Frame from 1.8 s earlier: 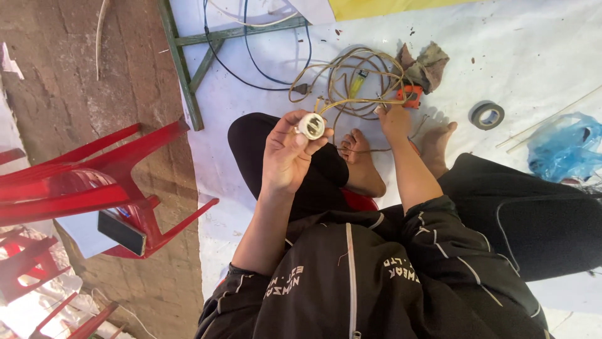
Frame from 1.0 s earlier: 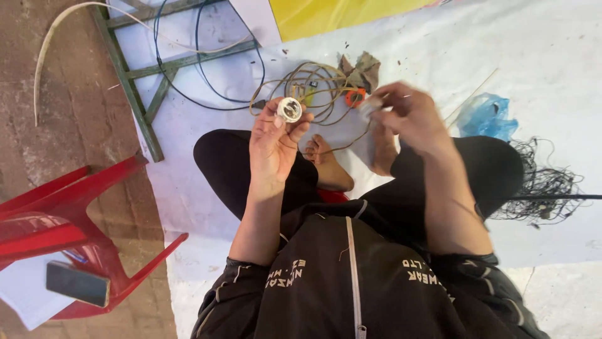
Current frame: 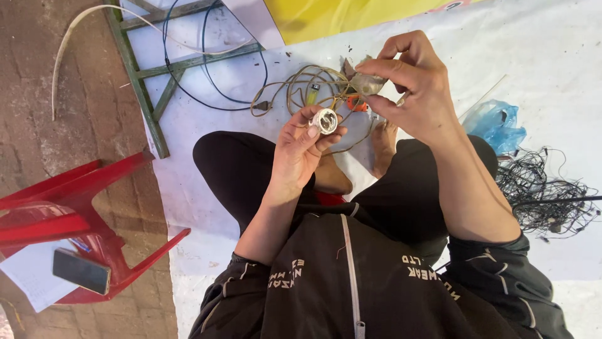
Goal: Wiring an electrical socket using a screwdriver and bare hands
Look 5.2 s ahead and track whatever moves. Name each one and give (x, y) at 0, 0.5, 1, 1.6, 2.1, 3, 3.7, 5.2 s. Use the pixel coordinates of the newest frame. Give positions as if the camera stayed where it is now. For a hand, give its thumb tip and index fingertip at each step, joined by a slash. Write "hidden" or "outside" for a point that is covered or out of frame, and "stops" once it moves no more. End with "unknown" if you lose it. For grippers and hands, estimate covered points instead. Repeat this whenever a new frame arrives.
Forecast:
white round socket body: (325, 121) (323, 119) (312, 107) (324, 113) (316, 120) (301, 132) stops
ribbed off-white socket cap: (367, 82) (365, 83) (366, 103) (358, 112) (356, 117) (360, 103) (359, 103) (339, 106)
small screwdriver with blue end: (417, 80) (407, 89) (414, 87) (402, 93) (395, 106) (388, 114) (383, 114) (382, 107)
left hand: (316, 128)/(321, 113) (310, 125)/(320, 109) (294, 110)/(311, 97) (309, 115)/(320, 103) (334, 122)/(337, 102) (324, 127)/(324, 121) (321, 124)/(318, 123) (317, 117)/(308, 100)
right hand: (370, 98)/(359, 71) (363, 103)/(357, 69) (366, 123)/(359, 89) (362, 123)/(349, 96) (355, 133)/(348, 102) (355, 123)/(347, 93) (357, 122)/(347, 94) (333, 123)/(339, 86)

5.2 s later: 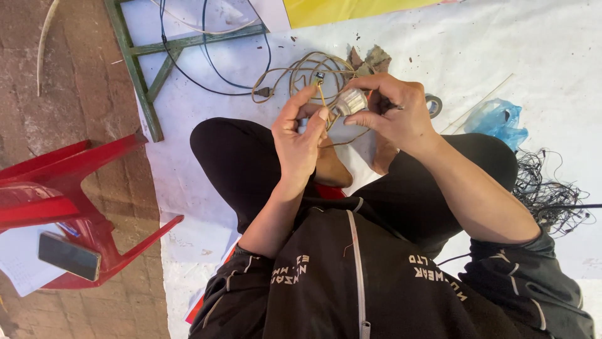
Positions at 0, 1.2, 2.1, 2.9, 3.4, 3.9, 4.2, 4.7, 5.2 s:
ribbed off-white socket cap: (350, 103) (355, 108) (358, 95) (354, 93) (351, 92) (350, 91) (349, 92) (349, 95) (347, 90)
small screwdriver with blue end: (395, 106) (404, 98) (399, 100) (394, 100) stops
left hand: (325, 112)/(317, 94) (330, 110)/(331, 112) (331, 114)/(325, 102) (321, 119)/(326, 115) (328, 113)/(327, 120) (330, 110)/(328, 115) (331, 109)/(329, 120) (334, 112)/(331, 119) (332, 110)/(331, 111)
right hand: (343, 120)/(350, 81) (355, 131)/(356, 86) (354, 115)/(361, 90) (353, 112)/(361, 92) (352, 111)/(362, 92) (348, 108)/(358, 89) (350, 107)/(359, 90) (346, 114)/(355, 95) (341, 108)/(353, 86)

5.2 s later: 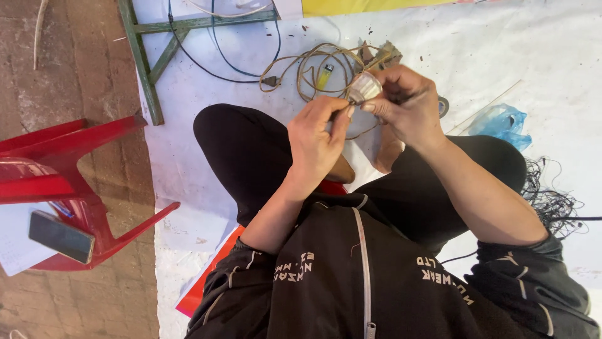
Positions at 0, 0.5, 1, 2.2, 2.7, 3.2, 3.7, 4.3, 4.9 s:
white round socket body: hidden hidden hidden (314, 123) (317, 132) (320, 130) (347, 80) (353, 85) (360, 90)
ribbed off-white socket cap: (364, 88) (370, 82) (366, 87) (388, 71) (384, 84) (394, 101) hidden hidden hidden
small screwdriver with blue end: (408, 101) (412, 97) (410, 101) (428, 89) (409, 102) (414, 111) (473, 46) (449, 66) (439, 102)
tan power cord with plug: (324, 72) (323, 71) (324, 70) (325, 72) (327, 73) (331, 74) (403, 87) (372, 114) (373, 121)
left hand: (349, 107)/(349, 108) (347, 110)/(347, 100) (346, 109)/(347, 100) (344, 114)/(337, 114) (345, 119)/(351, 110) (349, 118)/(351, 110) (359, 46)/(368, 27) (399, 55)/(402, 43) (401, 89)/(407, 79)
right hand: (357, 106)/(371, 84) (372, 102)/(381, 82) (367, 109)/(376, 91) (385, 90)/(406, 64) (379, 90)/(379, 78) (371, 116)/(371, 107) (428, 43)/(423, 35) (398, 61)/(402, 57) (390, 107)/(396, 105)

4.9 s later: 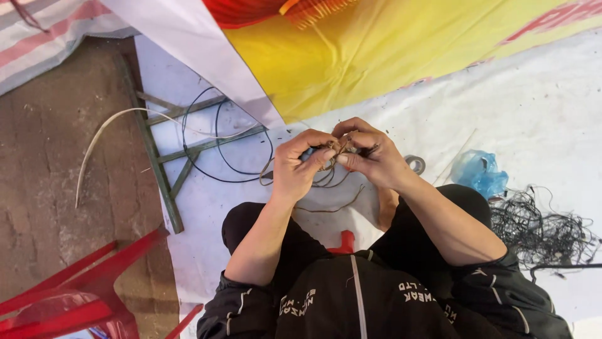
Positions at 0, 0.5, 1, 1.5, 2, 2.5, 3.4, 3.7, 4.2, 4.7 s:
white round socket body: (307, 153) (304, 155) hidden hidden hidden (307, 147) (316, 151) (315, 151) (316, 152) (318, 164)
small screwdriver with blue end: (369, 151) (377, 144) (373, 151) (384, 146) (376, 152) (397, 132) (383, 141) (395, 139) (389, 146) (389, 154)
tan power cord with plug: (325, 172) (325, 167) (332, 164) (333, 159) (334, 159) (325, 159) (333, 160) stops
left hand: (333, 148)/(335, 141) (329, 145)/(329, 141) (336, 144)/(339, 142) (341, 149)/(343, 149) (340, 146)/(342, 146) (326, 134)/(332, 138) (345, 148)/(342, 135) (339, 151)/(339, 146) (344, 157)/(339, 151) (343, 160)/(336, 155)
right hand: (336, 160)/(341, 159) (342, 151)/(344, 144) (338, 155)/(343, 144) (347, 150)/(348, 150) (346, 145)/(346, 141) (361, 131)/(358, 121) (343, 143)/(349, 142) (353, 138)/(353, 131) (347, 149)/(352, 143) (346, 156)/(348, 149)

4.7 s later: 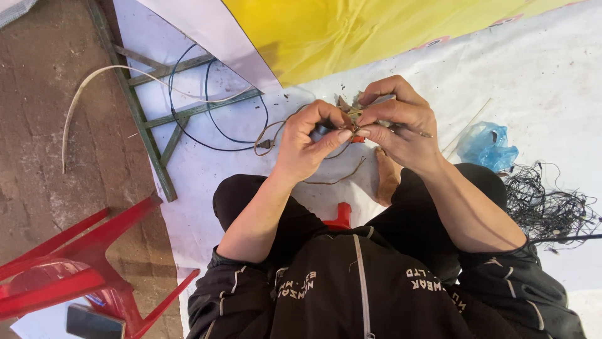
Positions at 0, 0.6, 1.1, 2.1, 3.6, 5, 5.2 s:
white round socket body: (321, 139) (324, 154) (323, 155) (320, 131) (319, 129) (317, 135) hidden
small screwdriver with blue end: (404, 129) (400, 145) (398, 148) (394, 122) (392, 119) (384, 123) (382, 126)
tan power cord with plug: (339, 134) (310, 131) (302, 123) (283, 126) stops
left hand: (350, 135)/(342, 129) (349, 143)/(339, 135) (351, 147)/(343, 139) (351, 122)/(350, 113) (351, 124)/(348, 107) (345, 123)/(344, 116) (344, 121)/(347, 119)
right hand: (354, 131)/(357, 122) (350, 142)/(353, 134) (351, 146)/(353, 140) (353, 118)/(354, 117) (355, 116)/(357, 117) (348, 124)/(350, 118) (348, 122)/(352, 120)

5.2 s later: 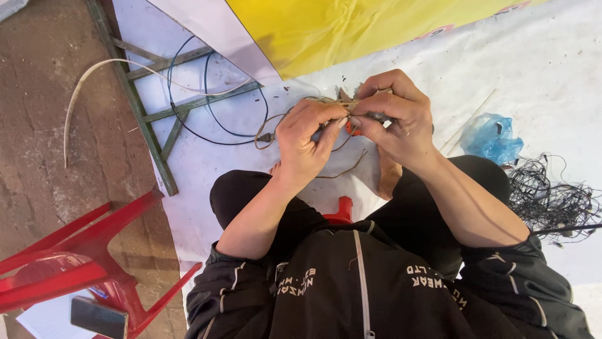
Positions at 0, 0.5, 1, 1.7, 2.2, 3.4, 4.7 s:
small screwdriver with blue end: (384, 120) (387, 120) (390, 114) (397, 113) (395, 114) (396, 109) (400, 115)
tan power cord with plug: (280, 121) (279, 121) (291, 112) (291, 113) (291, 113) (292, 112) (287, 113)
left hand: (344, 115)/(348, 113) (345, 114)/(347, 113) (344, 112)/(350, 119) (350, 120)/(347, 111) (346, 113)/(352, 115) (350, 114)/(347, 100) (354, 119)/(349, 105)

